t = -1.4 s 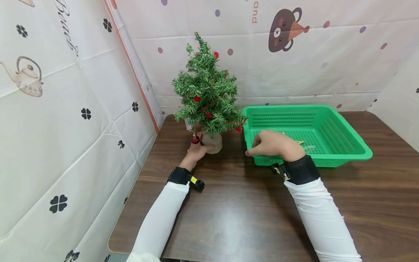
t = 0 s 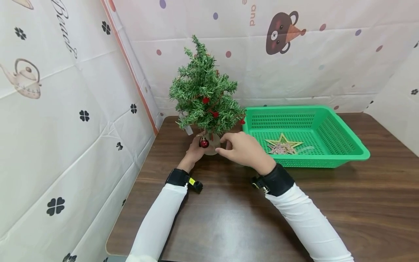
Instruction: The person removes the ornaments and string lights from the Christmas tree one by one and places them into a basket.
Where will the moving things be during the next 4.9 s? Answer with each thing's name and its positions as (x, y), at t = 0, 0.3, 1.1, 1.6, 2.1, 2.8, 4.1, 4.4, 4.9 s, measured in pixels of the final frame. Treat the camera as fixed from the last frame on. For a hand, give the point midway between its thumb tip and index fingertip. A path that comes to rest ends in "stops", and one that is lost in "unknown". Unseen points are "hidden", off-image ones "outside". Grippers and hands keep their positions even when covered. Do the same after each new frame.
shiny red ball ornament: (204, 143) (204, 143) (208, 146) (209, 141) (219, 130) (234, 120) hidden hidden hidden
right hand: (219, 148) (211, 148) (208, 148) (208, 144) (218, 132) (232, 121) (273, 153) (276, 155) (278, 155)

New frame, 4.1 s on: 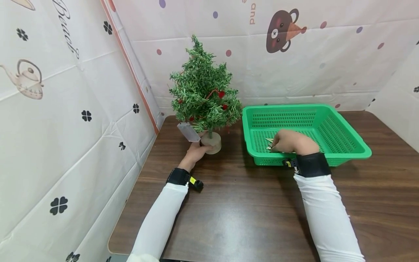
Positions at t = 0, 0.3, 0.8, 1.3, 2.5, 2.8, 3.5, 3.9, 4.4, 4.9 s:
red string lights with clear battery box: (189, 132) (189, 132) (189, 132) (189, 132) (189, 132) (189, 132) (189, 132) (189, 132) (189, 132) (202, 142)
right hand: (274, 151) (276, 153) (279, 154) (273, 149) (249, 132) (238, 136) (222, 140) (217, 140) (216, 140) (213, 141)

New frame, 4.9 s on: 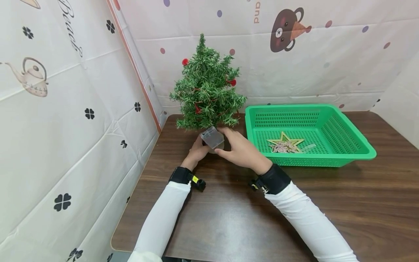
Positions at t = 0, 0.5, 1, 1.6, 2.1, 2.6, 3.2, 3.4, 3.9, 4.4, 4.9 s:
red string lights with clear battery box: (212, 138) (214, 139) (223, 135) (252, 115) (263, 125) (266, 123) (287, 111) (294, 108) (304, 99) (309, 92) (312, 93)
right hand: (217, 140) (217, 140) (230, 136) (255, 114) (259, 123) (263, 122) (283, 108) (291, 103) (305, 90) (310, 85) (314, 85)

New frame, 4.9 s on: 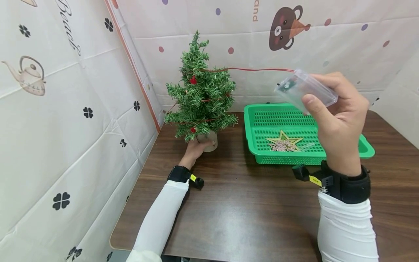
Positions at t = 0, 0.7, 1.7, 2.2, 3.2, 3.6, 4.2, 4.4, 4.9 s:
red string lights with clear battery box: (306, 92) (314, 86) (319, 81) (324, 80) (341, 74) (351, 71) (358, 72) (362, 71) (364, 71)
right hand: (311, 83) (318, 79) (323, 76) (330, 76) (347, 68) (359, 66) (365, 66) (368, 67) (372, 66)

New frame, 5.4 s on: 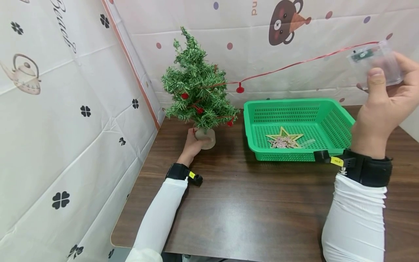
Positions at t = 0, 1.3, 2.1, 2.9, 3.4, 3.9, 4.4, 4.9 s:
red string lights with clear battery box: (375, 64) (377, 63) (380, 63) (393, 62) (394, 62) (359, 92) (319, 128) (301, 141)
right hand: (386, 59) (389, 58) (394, 58) (412, 59) (410, 60) (365, 87) (325, 126) (313, 142)

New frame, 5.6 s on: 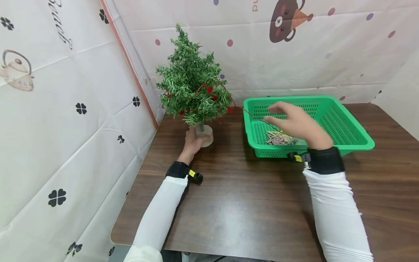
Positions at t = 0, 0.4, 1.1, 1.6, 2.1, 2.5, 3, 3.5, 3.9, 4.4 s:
red string lights with clear battery box: (298, 142) (299, 142) (283, 144) (283, 138) (269, 138) (275, 115) (271, 117) (303, 141) (276, 162) (290, 166)
right hand: (269, 115) (248, 114) (279, 89) (278, 89) (274, 61) (272, 16) (283, 14) (311, 59) (311, 95) (316, 100)

